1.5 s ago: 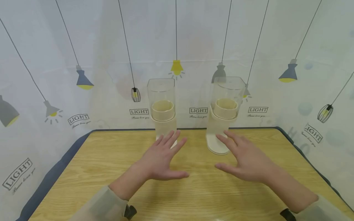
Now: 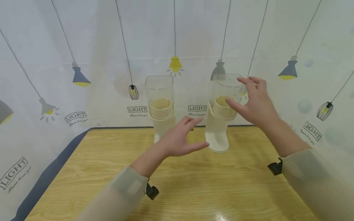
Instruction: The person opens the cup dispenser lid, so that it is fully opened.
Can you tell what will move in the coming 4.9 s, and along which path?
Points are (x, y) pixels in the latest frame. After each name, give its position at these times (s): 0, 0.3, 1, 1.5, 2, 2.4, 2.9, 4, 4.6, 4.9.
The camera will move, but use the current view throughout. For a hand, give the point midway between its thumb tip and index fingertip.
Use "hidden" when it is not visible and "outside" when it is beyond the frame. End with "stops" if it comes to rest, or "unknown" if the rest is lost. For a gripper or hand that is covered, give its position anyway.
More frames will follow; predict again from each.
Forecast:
left hand: (204, 130) (207, 124) (208, 117) (212, 110) (217, 109) (218, 112) stops

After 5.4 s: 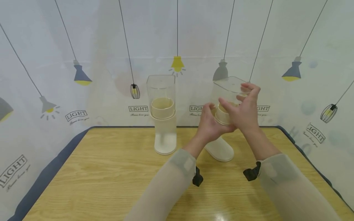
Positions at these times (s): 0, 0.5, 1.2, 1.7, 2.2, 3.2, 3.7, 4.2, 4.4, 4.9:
clear plastic dispenser lid: (230, 99) (231, 99) (231, 100) (232, 100) (233, 97) (253, 82) (275, 86) (288, 105) (287, 114) (281, 127)
right hand: (230, 92) (232, 91) (232, 93) (232, 92) (235, 91) (256, 80) (278, 82) (289, 96) (288, 105) (282, 121)

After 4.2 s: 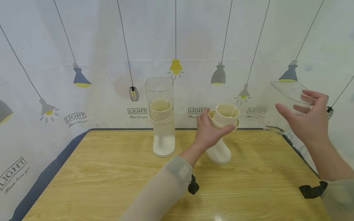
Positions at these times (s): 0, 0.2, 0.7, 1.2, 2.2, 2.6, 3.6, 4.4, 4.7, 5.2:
clear plastic dispenser lid: (284, 107) (283, 116) (278, 129) (275, 133) (273, 131) stops
left hand: (219, 116) (219, 116) (219, 114) (221, 113) (223, 112) (223, 112) (212, 122) (188, 131) (176, 132) (155, 129)
right hand: (286, 98) (284, 107) (279, 123) (278, 126) (274, 124) (273, 124) (281, 116) (248, 124) (233, 126) (205, 124)

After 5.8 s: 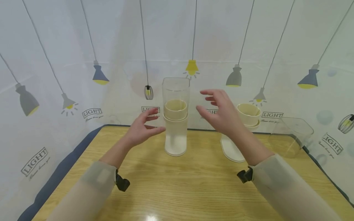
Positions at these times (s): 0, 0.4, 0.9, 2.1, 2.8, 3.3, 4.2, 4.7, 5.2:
left hand: (163, 117) (165, 110) (172, 107) (176, 116) (178, 119) stops
right hand: (198, 101) (188, 92) (180, 96) (182, 99) (182, 100) (182, 100) (181, 97) stops

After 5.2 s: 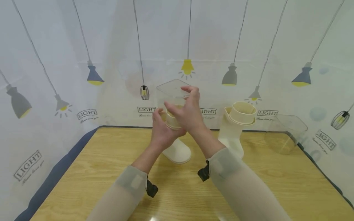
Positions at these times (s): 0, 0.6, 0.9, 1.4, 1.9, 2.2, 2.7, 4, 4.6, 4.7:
clear plastic dispenser lid: (173, 101) (173, 101) (173, 101) (176, 101) (179, 95) (191, 85) (216, 85) (304, 117) (302, 151) (302, 152)
right hand: (176, 95) (176, 96) (176, 95) (176, 96) (182, 92) (194, 85) (219, 85) (309, 112) (303, 140) (305, 142)

